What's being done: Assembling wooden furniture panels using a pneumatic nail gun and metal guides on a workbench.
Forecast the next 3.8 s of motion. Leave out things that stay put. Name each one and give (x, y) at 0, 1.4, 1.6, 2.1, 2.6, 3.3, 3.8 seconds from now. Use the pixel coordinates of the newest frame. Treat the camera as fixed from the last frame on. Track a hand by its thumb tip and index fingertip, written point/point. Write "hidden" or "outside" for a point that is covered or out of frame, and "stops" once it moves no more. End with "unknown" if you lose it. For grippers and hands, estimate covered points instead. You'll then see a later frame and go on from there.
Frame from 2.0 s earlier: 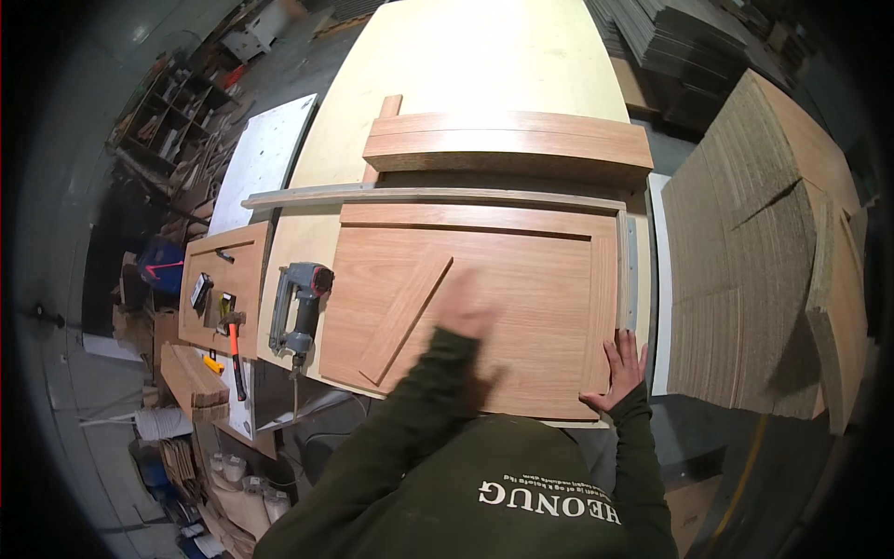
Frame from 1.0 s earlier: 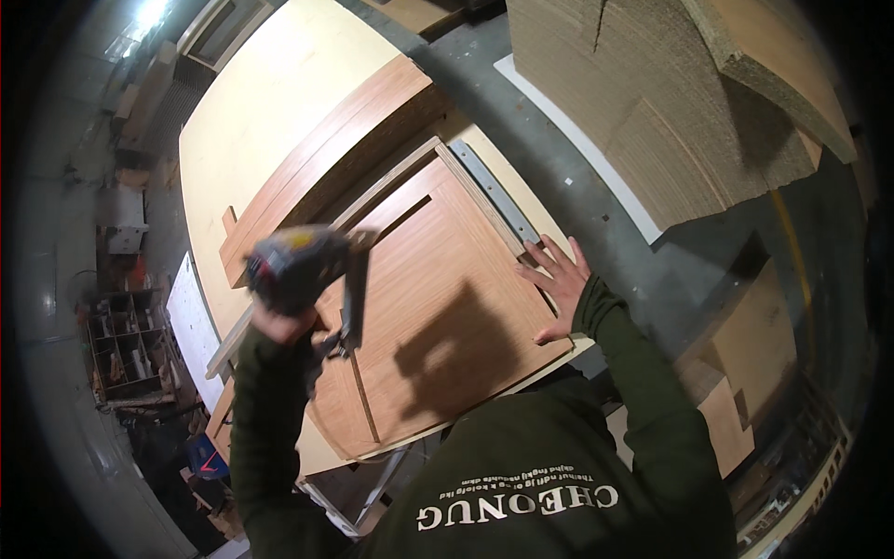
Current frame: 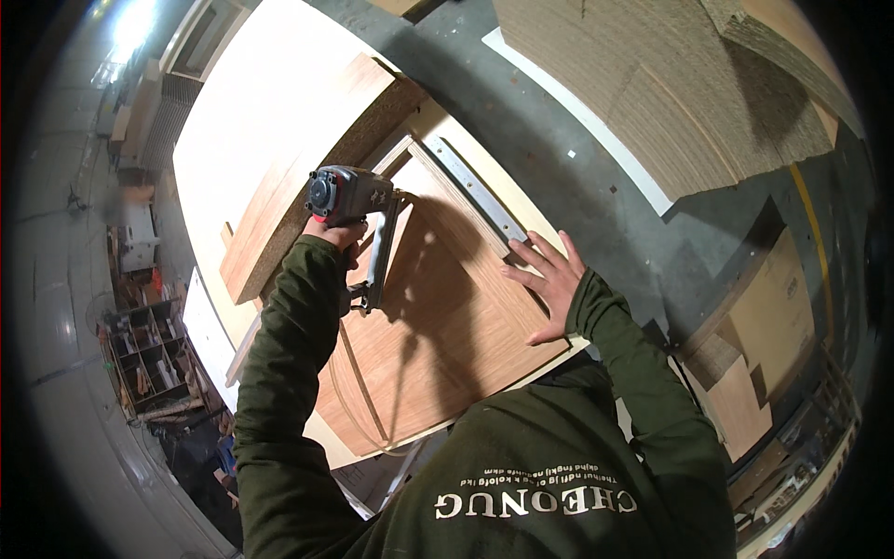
gray pneumatic nail gun: (358, 219) (376, 201) (374, 200) (359, 221) (389, 238) (441, 272) (428, 303)
left hand: (366, 231)/(361, 222) (381, 210)/(377, 207) (382, 206)/(378, 204) (366, 227)/(363, 223) (392, 256)/(390, 243) (435, 285)/(435, 267) (421, 317)/(421, 302)

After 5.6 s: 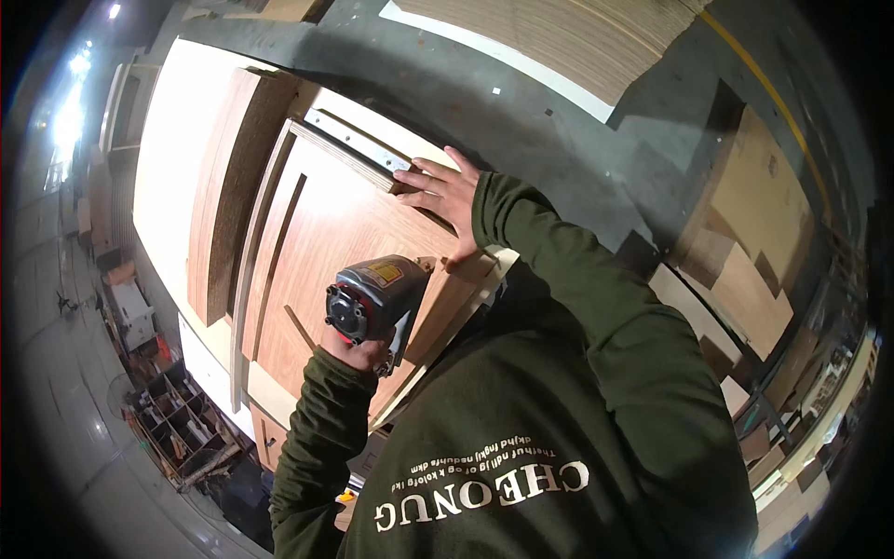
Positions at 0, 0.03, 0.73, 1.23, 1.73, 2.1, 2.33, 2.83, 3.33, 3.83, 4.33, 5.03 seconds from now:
gray pneumatic nail gun: (381, 300) (382, 301) (351, 374) (309, 429) stops
short wooden strip: (295, 335) (295, 335) (295, 335) (310, 387) (285, 414) (285, 409) (283, 406) (283, 402) (281, 399) (278, 401) (284, 394) (300, 392)
left hand: (386, 330)/(381, 300) (389, 331)/(383, 301) (374, 389)/(359, 366) (324, 419)/(307, 424) (343, 395)/(312, 398) (326, 384)/(301, 384) (323, 385)/(299, 382) (321, 385)/(299, 382) (319, 386)/(299, 383) (319, 388)/(299, 384) (320, 385)/(299, 383) (362, 415)/(334, 406)
right hand: (451, 259)/(405, 196) (452, 259)/(407, 195) (467, 261)/(411, 189) (354, 347)/(318, 315) (338, 387)/(300, 365) (320, 381)/(284, 353) stops

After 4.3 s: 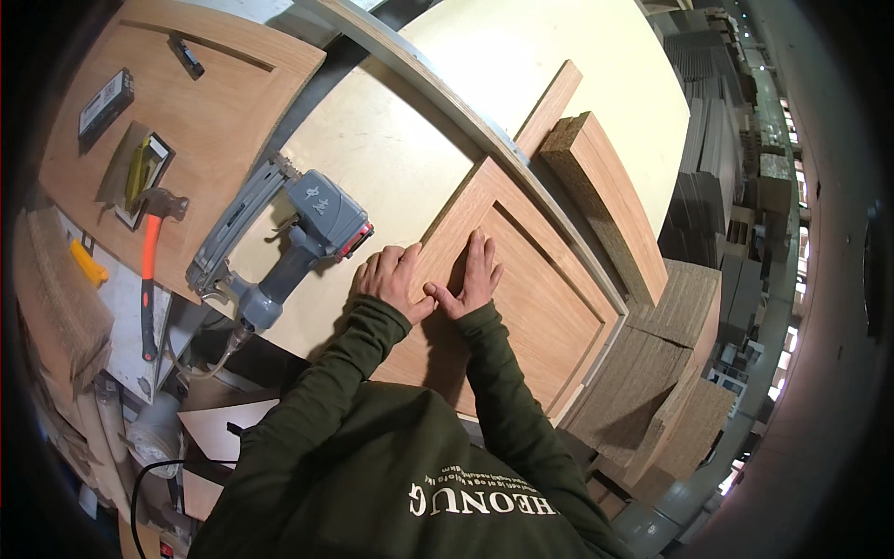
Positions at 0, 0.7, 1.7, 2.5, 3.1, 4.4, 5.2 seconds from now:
gray pneumatic nail gun: (282, 238) (282, 238) (278, 220) (438, 150) (440, 144) (450, 162) (404, 181)
short wooden strip: (437, 254) (425, 272) (422, 263) stops
left hand: (423, 295)/(412, 244) (375, 353)/(368, 300) (306, 279)/(276, 206) (447, 171)/(449, 159) (447, 164)/(449, 155) (451, 186)/(457, 176) (407, 210)/(415, 193)

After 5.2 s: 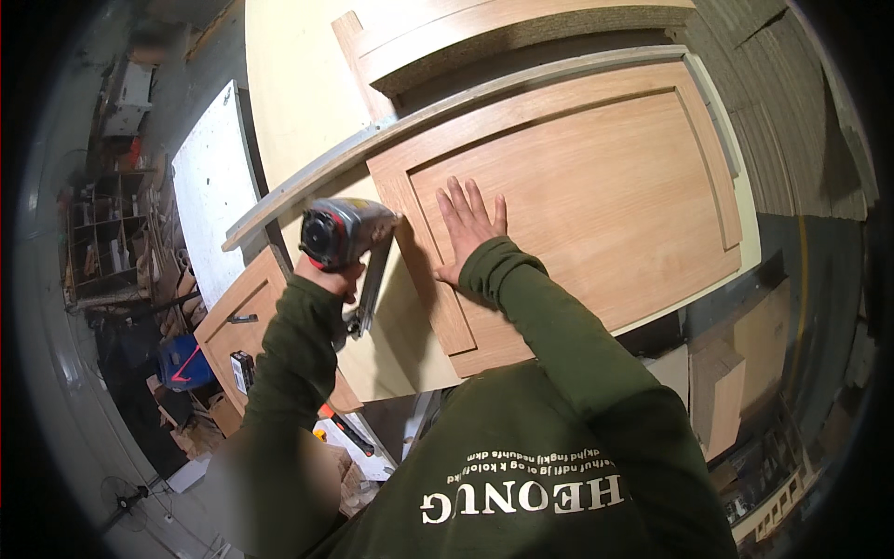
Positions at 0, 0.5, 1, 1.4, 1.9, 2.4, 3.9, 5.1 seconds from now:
gray pneumatic nail gun: (351, 249) (383, 282) (360, 293) (365, 294) (424, 388) (429, 390) hidden (363, 331)
long wooden strip: (520, 15) (520, 15) (520, 15) hidden hidden hidden (538, 15) (608, 111)
left hand: (360, 265)/(357, 249) (393, 305)/(392, 278) (369, 309)/(367, 289) (376, 313)/(374, 299) (439, 406)/(435, 372) (436, 404)/(441, 379) (423, 95)/(392, 67) (523, 200)/(514, 190)

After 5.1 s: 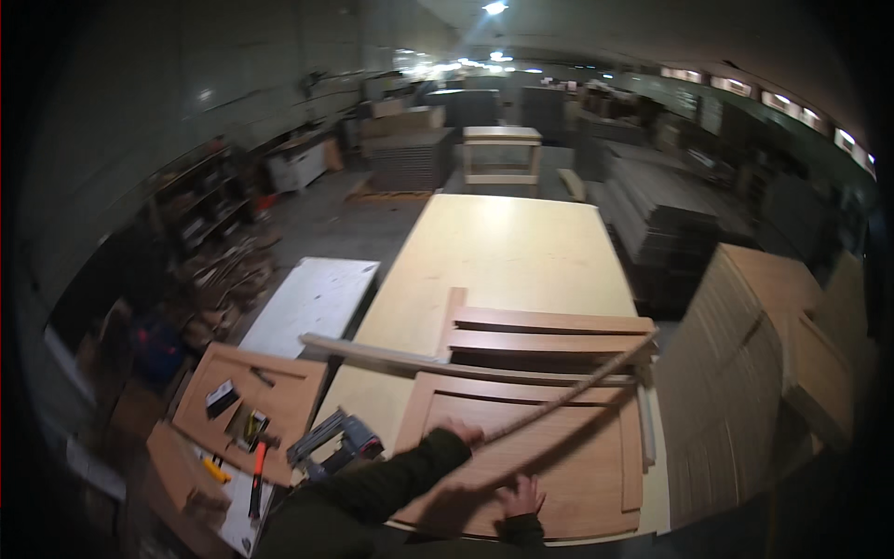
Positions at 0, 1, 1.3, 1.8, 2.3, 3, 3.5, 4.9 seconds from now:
long wooden strip: (552, 405) (506, 530) (507, 535) (508, 532) (505, 534) (521, 533) (504, 537) (499, 525)
left hand: (476, 442)/(474, 436) (366, 528)/(374, 502) (382, 527)/(384, 496) (367, 514)/(360, 492) (370, 513)/(368, 496) (391, 522)/(376, 500) (376, 516)/(365, 495) (393, 521)/(382, 501)
right hand: (497, 490)/(518, 474) (498, 528)/(498, 533) (507, 527)/(500, 534) (619, 517)/(643, 511) (627, 513)/(634, 511) (657, 500)/(660, 497) (643, 504)/(646, 498) (433, 535)/(430, 508)

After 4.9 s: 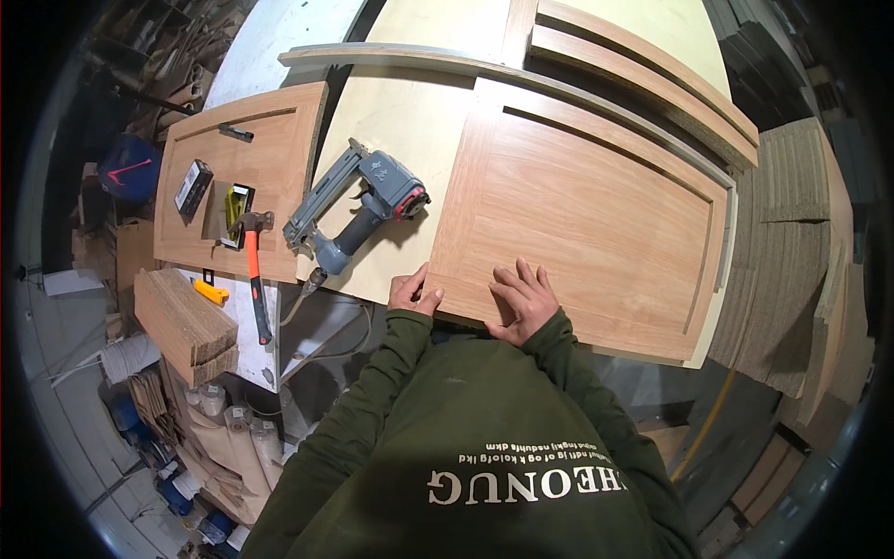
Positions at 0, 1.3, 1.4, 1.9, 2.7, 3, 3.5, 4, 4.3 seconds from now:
gray pneumatic nail gun: (356, 207) (369, 304) (368, 303) (372, 305) (390, 306) (394, 326) (392, 341) (403, 338) (469, 321)
left hand: (439, 296)/(425, 264) (360, 331)/(360, 309) (362, 330)/(363, 312) (361, 335)/(355, 317) (378, 331)/(370, 316) (385, 351)/(381, 331) (386, 373)/(378, 352) (416, 357)/(424, 332) (467, 357)/(469, 316)
right hand: (495, 323)/(496, 284) (489, 324)/(492, 286) (490, 324)/(493, 287) (490, 325)/(493, 288) (488, 323)/(493, 288) (486, 324)/(492, 289) (488, 324)/(492, 288) (523, 331)/(532, 293) (632, 351)/(653, 325)

